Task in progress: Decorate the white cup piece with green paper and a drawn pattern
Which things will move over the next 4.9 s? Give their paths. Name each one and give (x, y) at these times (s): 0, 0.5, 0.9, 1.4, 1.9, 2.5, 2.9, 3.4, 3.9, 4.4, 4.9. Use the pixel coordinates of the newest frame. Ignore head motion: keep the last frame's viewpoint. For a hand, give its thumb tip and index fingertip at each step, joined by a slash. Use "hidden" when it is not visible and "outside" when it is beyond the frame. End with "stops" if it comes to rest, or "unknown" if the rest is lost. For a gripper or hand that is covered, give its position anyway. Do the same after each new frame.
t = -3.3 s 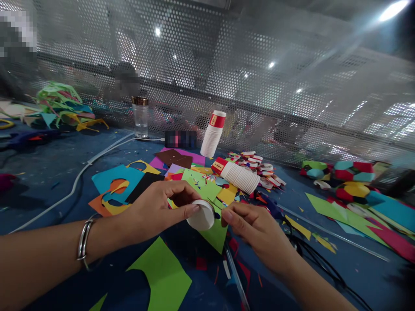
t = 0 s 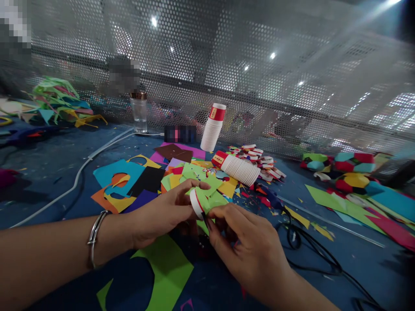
white cup piece with green paper cover: (198, 203) (198, 207) (200, 209) (198, 210) (196, 202) (199, 200) (200, 204) (196, 219) (197, 220) (196, 226) (196, 230)
small dark blue paper piece: hidden hidden hidden (216, 216) (215, 202) hidden hidden hidden (207, 209) (205, 213) (203, 221)
left hand: (203, 217)/(209, 191) (196, 207)/(209, 205) (202, 228)/(213, 201) (207, 232)/(212, 196) (213, 223)/(206, 198) (216, 217)/(206, 194) (215, 219)/(206, 199) (212, 205)/(206, 205) (205, 218)/(203, 207) (200, 225)/(208, 212) (195, 235)/(205, 224)
right hand: (212, 224)/(206, 223) (215, 222)/(209, 220) (218, 221)/(215, 225) (218, 224)/(215, 227) (216, 213)/(215, 221) (211, 216)/(208, 218) (215, 217)/(214, 224) (214, 228)/(214, 235) (215, 227)/(214, 233) (214, 231)/(213, 238) (216, 233)/(215, 239)

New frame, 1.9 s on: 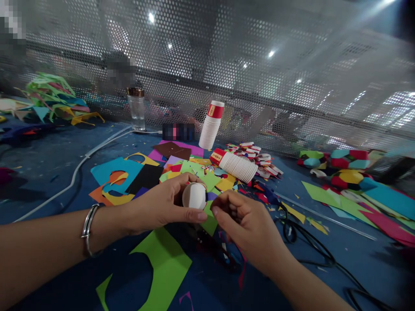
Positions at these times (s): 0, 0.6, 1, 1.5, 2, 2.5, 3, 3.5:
white cup piece with green paper cover: (195, 198) (197, 196) (198, 199) (194, 214) (195, 215) (195, 221) (194, 224) (193, 216)
small dark blue paper piece: (213, 197) hidden hidden hidden (204, 204) (203, 209) (201, 216) (196, 207)
left hand: (210, 217)/(204, 194) (214, 212)/(204, 190) (213, 214)/(204, 195) (209, 200)/(204, 200) (203, 212)/(201, 202) (198, 220)/(206, 207) (193, 230)/(203, 218) (195, 219)/(195, 209)
right hand: (214, 208)/(213, 215) (209, 211)/(206, 213) (213, 212)/(212, 219) (212, 223)/(212, 229) (213, 222)/(212, 227) (212, 225)/(211, 232) (214, 227)/(213, 234) (216, 215)/(214, 221)

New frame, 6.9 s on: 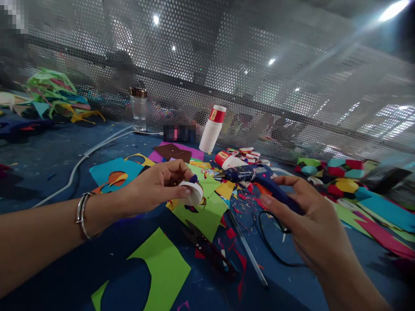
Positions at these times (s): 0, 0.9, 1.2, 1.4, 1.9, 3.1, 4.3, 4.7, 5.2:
white cup piece with green paper cover: (191, 193) (193, 196) (193, 196) (193, 196) (193, 196) (194, 195) (196, 188) (197, 188) (196, 181)
blue hot glue gun: (263, 181) (260, 185) (262, 184) (262, 183) (264, 185) (269, 185) (276, 183) (275, 182) (279, 181)
right hand: (259, 193)/(269, 183) (255, 201)/(267, 188) (257, 200)/(268, 188) (259, 200)/(269, 188) (262, 201)/(270, 188) (266, 201)/(274, 189) (270, 198)/(280, 186) (270, 197)/(280, 186) (270, 197)/(284, 186)

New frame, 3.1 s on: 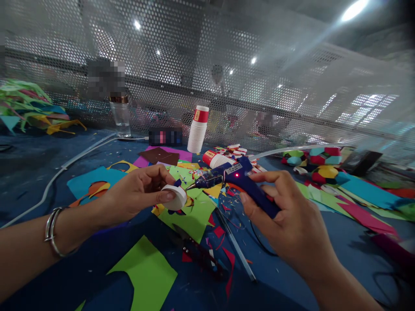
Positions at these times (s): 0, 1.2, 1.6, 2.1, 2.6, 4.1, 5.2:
white cup piece with green paper cover: (174, 197) (176, 189) (176, 190) (174, 183) (173, 187) (176, 193) (177, 195)
blue hot glue gun: (240, 179) (245, 176) (245, 175) (248, 173) (246, 171) (245, 175) (244, 176)
small dark blue paper piece: (178, 183) (173, 178) (173, 177) (167, 174) hidden (176, 182) hidden
left hand: (175, 194)/(170, 185) (175, 190)/(168, 181) (176, 189)/(168, 180) (172, 187)/(164, 177) (164, 189)/(169, 184) (169, 195)/(180, 178) (165, 198)/(177, 196)
right hand: (244, 195)/(251, 182) (246, 191)/(256, 179) (247, 191)/(256, 179) (246, 191)/(259, 179) (247, 187)/(260, 177) (243, 190)/(256, 180) (243, 192)/(256, 182)

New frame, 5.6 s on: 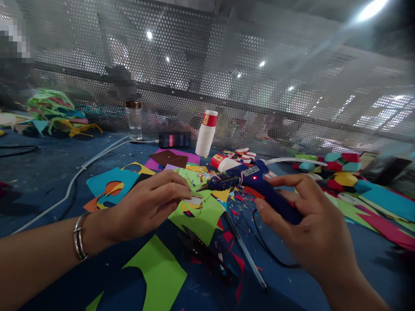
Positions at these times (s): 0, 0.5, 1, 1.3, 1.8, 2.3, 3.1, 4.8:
white cup piece with green paper cover: (191, 200) (190, 220) (188, 228) (186, 226) (183, 232) (181, 233) (178, 236) (178, 236)
blue hot glue gun: (257, 181) (257, 180) (254, 183) (265, 209) (257, 236) (256, 233) (280, 249) (245, 233)
left hand: (177, 200)/(193, 201) (178, 229)/(184, 220) (182, 245)/(184, 224) (184, 244)/(183, 221) (193, 257)/(189, 224) (198, 243)/(197, 208) (260, 255)/(293, 212) (242, 247)/(233, 234)
right hand: (257, 198)/(268, 187) (257, 196)/(268, 185) (255, 200)/(267, 188) (269, 228)/(283, 217) (262, 257)/(275, 244) (261, 257)/(277, 244) (260, 262)/(282, 243) (312, 281)/(296, 269)

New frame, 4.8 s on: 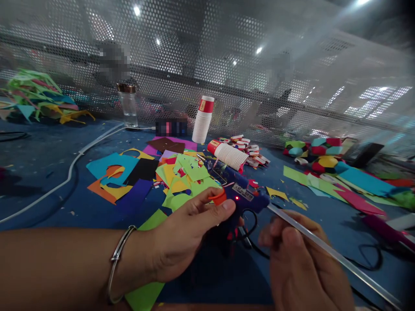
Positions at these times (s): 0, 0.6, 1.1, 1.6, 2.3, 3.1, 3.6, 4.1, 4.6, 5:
blue hot glue gun: (240, 194) (246, 202) (249, 209) (252, 213) (268, 231) (273, 232) (263, 233) (250, 236) (251, 239) (251, 241)
left hand: (238, 203)/(230, 198) (244, 215)/(234, 207) (252, 230)/(246, 221) (254, 233)/(248, 223) (262, 255)/(238, 215) (178, 220)/(187, 206) (181, 218)/(191, 204) (188, 200)/(194, 196) (184, 209)/(194, 202) (185, 223)/(192, 202)
right hand: (291, 226)/(280, 219) (302, 239)/(297, 246) (308, 251)/(304, 261) (310, 252)/(294, 267) (246, 256)/(249, 242) (259, 239)/(252, 253) (245, 247)/(244, 261) (231, 243)/(235, 270) (234, 248)/(226, 237) (232, 248)/(225, 239)

